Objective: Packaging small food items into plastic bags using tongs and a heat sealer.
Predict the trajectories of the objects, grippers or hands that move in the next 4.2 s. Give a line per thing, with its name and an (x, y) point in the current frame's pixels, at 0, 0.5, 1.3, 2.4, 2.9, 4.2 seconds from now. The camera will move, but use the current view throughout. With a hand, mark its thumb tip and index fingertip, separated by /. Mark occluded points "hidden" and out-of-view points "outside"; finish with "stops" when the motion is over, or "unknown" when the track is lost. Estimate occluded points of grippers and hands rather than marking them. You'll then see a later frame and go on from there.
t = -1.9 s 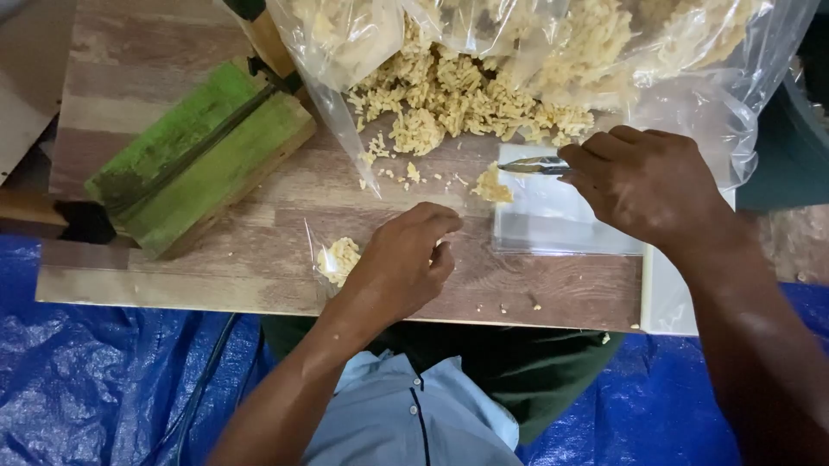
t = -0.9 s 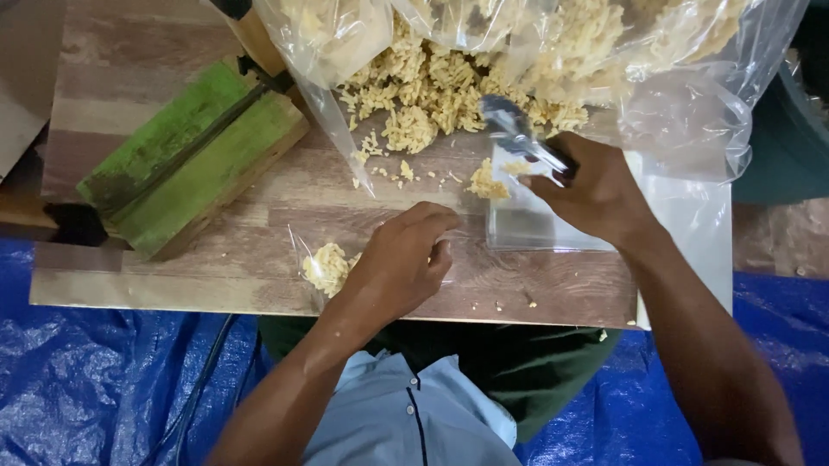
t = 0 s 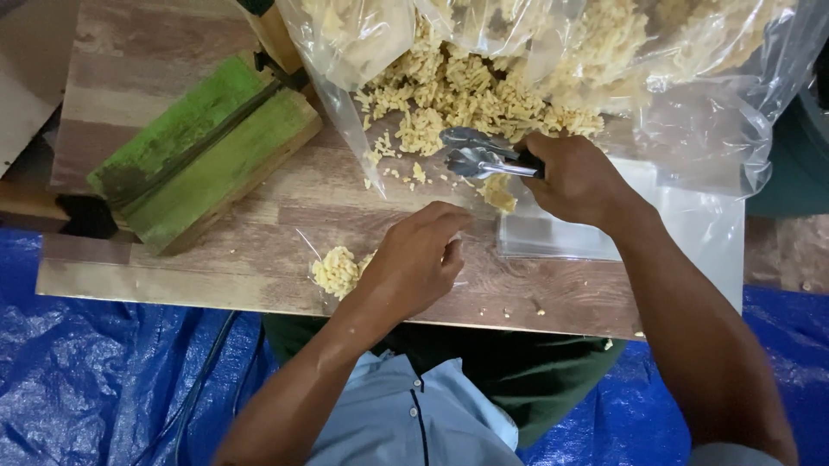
metal tongs with black handle: (499, 158) (490, 175) (504, 154) hidden (622, 245) (498, 205)
small clear plastic bag of crackers: (356, 269) (356, 270) (355, 270) (371, 268) (372, 275) (356, 282)
small rice cracker fragment: (497, 193) (497, 193) (478, 181) (455, 187) stops
left hand: (454, 245)/(471, 229) (458, 243)/(474, 222) (471, 220)/(464, 189) (469, 251)/(471, 216) (469, 246)/(462, 203) (461, 274)/(438, 239)

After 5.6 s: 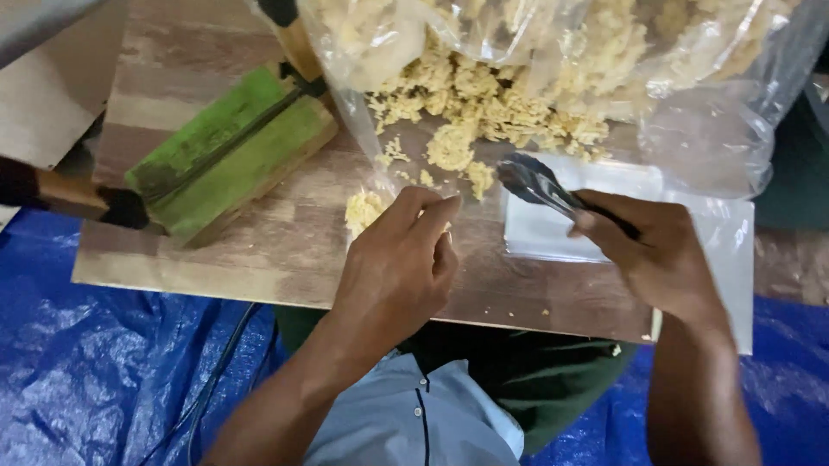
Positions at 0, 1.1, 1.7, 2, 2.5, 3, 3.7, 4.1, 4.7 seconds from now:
metal tongs with black handle: (563, 199) (531, 193) (511, 251) (507, 264) (488, 236) (481, 237) (450, 249) (437, 228) (533, 152)
small clear plastic bag of crackers: (378, 217) (354, 221) (373, 213) (391, 215) (378, 233) (352, 264) (394, 270) (402, 241) (389, 229)
round rice cracker piece: (451, 146) (451, 179) (435, 213) (382, 231) hidden hidden hidden hidden hidden
left hand: (443, 235)/(455, 197) (426, 240)/(430, 201) (438, 236)/(435, 184) (474, 260)/(473, 218) (478, 272)/(493, 238) (447, 288)/(429, 200) (397, 300)/(367, 229) (396, 269)/(359, 208) (382, 292)/(380, 215)
right hand: (580, 216)/(565, 208) (556, 200)/(551, 236) (526, 273)/(519, 257) (514, 275)/(504, 273) (529, 262)/(507, 269) (506, 248)/(493, 258) (466, 250)/(453, 239) (444, 235)/(452, 211) (534, 178)/(551, 149)

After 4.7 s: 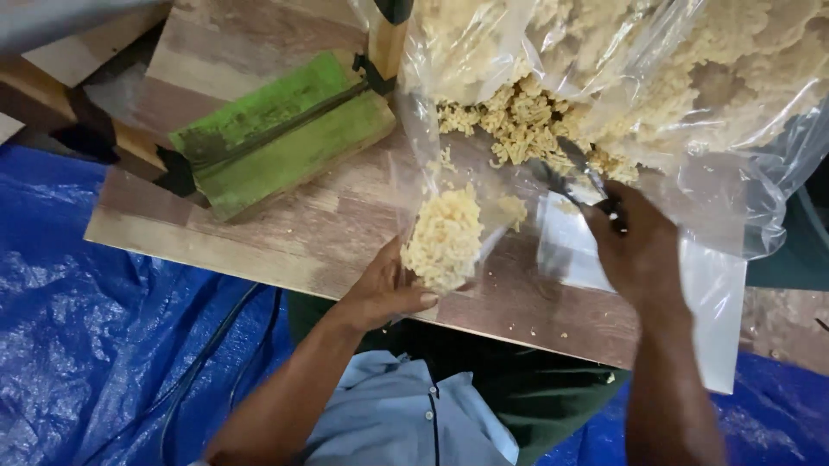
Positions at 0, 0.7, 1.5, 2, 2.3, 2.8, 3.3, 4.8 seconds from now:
metal tongs with black handle: (586, 185) (559, 211) stops
small clear plastic bag of crackers: (446, 236) (422, 264) (419, 227) (440, 240) (431, 241) (409, 239) (361, 202) (272, 122)
left hand: (434, 297)/(434, 221) (399, 324)/(447, 252) (395, 221)/(395, 207) (419, 220)/(411, 196) (378, 207)/(382, 196) (378, 202)/(381, 198) (302, 177)/(313, 174) (209, 103)/(207, 85)
right hand: (585, 209)/(603, 186) (466, 244)/(462, 228) (485, 203)/(484, 188) (506, 210)/(500, 208) (514, 205)/(505, 205) (480, 201)/(476, 201) (432, 162)/(432, 166) (333, 82)/(332, 78)

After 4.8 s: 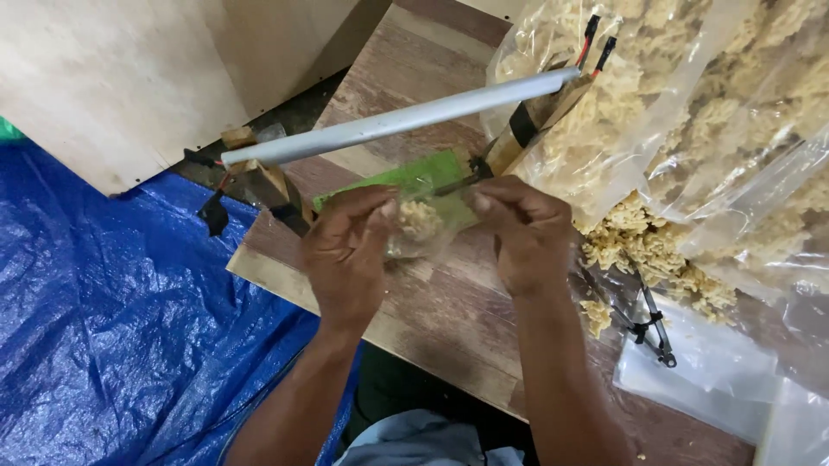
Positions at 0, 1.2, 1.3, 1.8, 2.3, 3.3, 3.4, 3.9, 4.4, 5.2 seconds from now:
small clear plastic bag of crackers: (421, 220) (422, 241) (421, 234) (419, 238) (425, 232) (429, 200) (425, 196) (423, 194) (433, 234) (478, 398)
left hand: (382, 202)/(384, 190) (375, 223)/(381, 197) (382, 226)/(374, 195) (373, 227)/(375, 214) (359, 197)/(374, 204) (349, 174)/(372, 173) (347, 171)/(370, 169) (347, 165)/(364, 163) (372, 216)/(371, 193) (494, 399)/(497, 391)
right hand: (474, 194)/(472, 190) (480, 216)/(477, 182) (474, 224)/(477, 184) (460, 207)/(459, 188) (480, 178)/(476, 181) (494, 135)/(484, 141) (494, 133)/(483, 141) (493, 130)/(483, 139) (506, 192)/(495, 197) (583, 402)/(572, 386)

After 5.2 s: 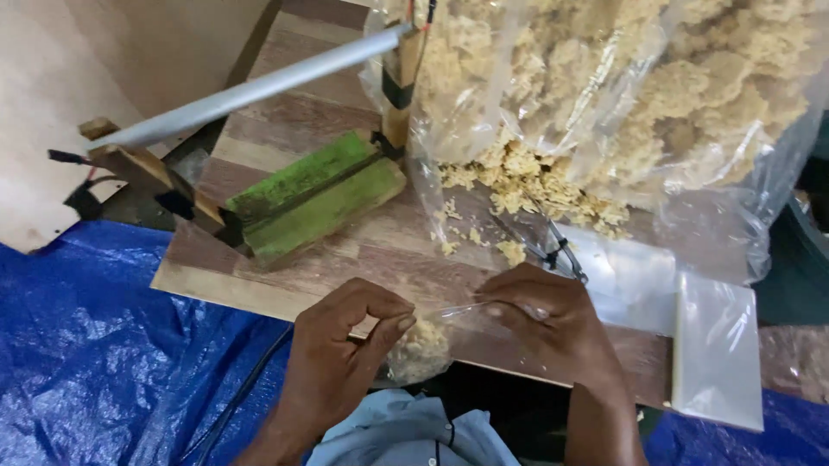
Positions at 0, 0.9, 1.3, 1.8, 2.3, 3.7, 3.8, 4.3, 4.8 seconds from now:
metal tongs with black handle: (553, 249) (553, 249) (553, 249) (583, 243) (701, 319) (679, 339) (685, 340) (710, 336) (613, 314)
small clear plastic bag of crackers: (421, 344) (826, 208) stops
small clear plastic bag: hidden hidden (612, 280) (612, 280) (612, 280) (617, 295) (618, 295) (608, 314) (552, 296)
left hand: (402, 315)/(407, 310) (420, 315)/(425, 303) (438, 307)/(435, 299) (445, 312)/(442, 301) (503, 328)/(518, 313) (609, 329)/(608, 318) (611, 330)/(609, 317) (588, 305)/(599, 301) (556, 288)/(541, 297)
right hand: (489, 307)/(478, 296) outside (589, 303)/(615, 282) (592, 266)/(599, 244) (658, 337)/(672, 314) (613, 328)/(632, 324) (614, 322)/(627, 327) (629, 318)/(639, 321) (540, 322)/(562, 301)

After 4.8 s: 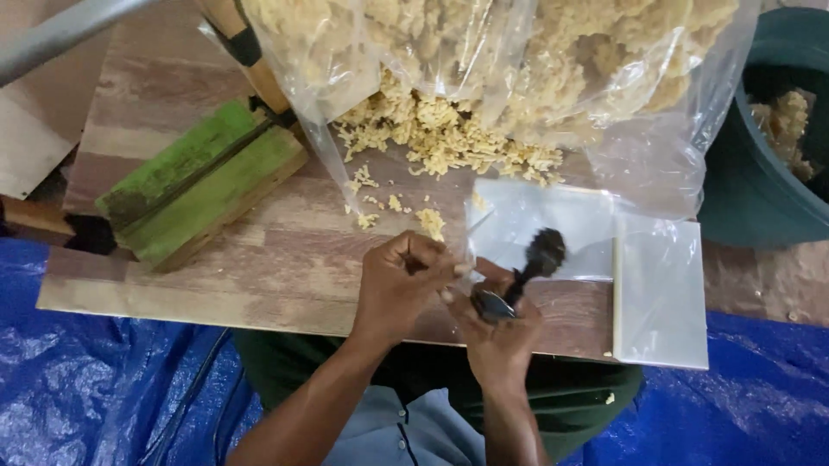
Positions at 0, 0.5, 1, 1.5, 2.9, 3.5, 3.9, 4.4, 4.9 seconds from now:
metal tongs with black handle: (516, 282) (446, 255) (454, 213) (385, 132) (487, 287) (480, 275) (463, 291) (443, 270) (466, 205)
small clear plastic bag: (464, 265) (391, 278) (375, 251) (298, 229) (400, 224) (405, 221) (380, 221) (373, 225) (305, 218)
rice cracker piece: hidden hidden hidden hidden (456, 240) (455, 232) (423, 232) (398, 227) hidden
left hand: (460, 259)/(442, 271) (367, 289)/(380, 261) (325, 284)/(325, 262) (290, 282)/(272, 296) (428, 257)/(426, 218) (442, 277)/(434, 228) (427, 273)/(427, 233) (408, 271)/(421, 250) (361, 233)/(364, 196)
right hand: (451, 296)/(471, 271) (404, 290)/(419, 281) (449, 247)/(462, 226) (399, 149)/(401, 169) (494, 316)/(499, 284) (484, 304)/(489, 276) (461, 315)/(469, 279) (442, 291)/(442, 266) (474, 238)/(484, 208)

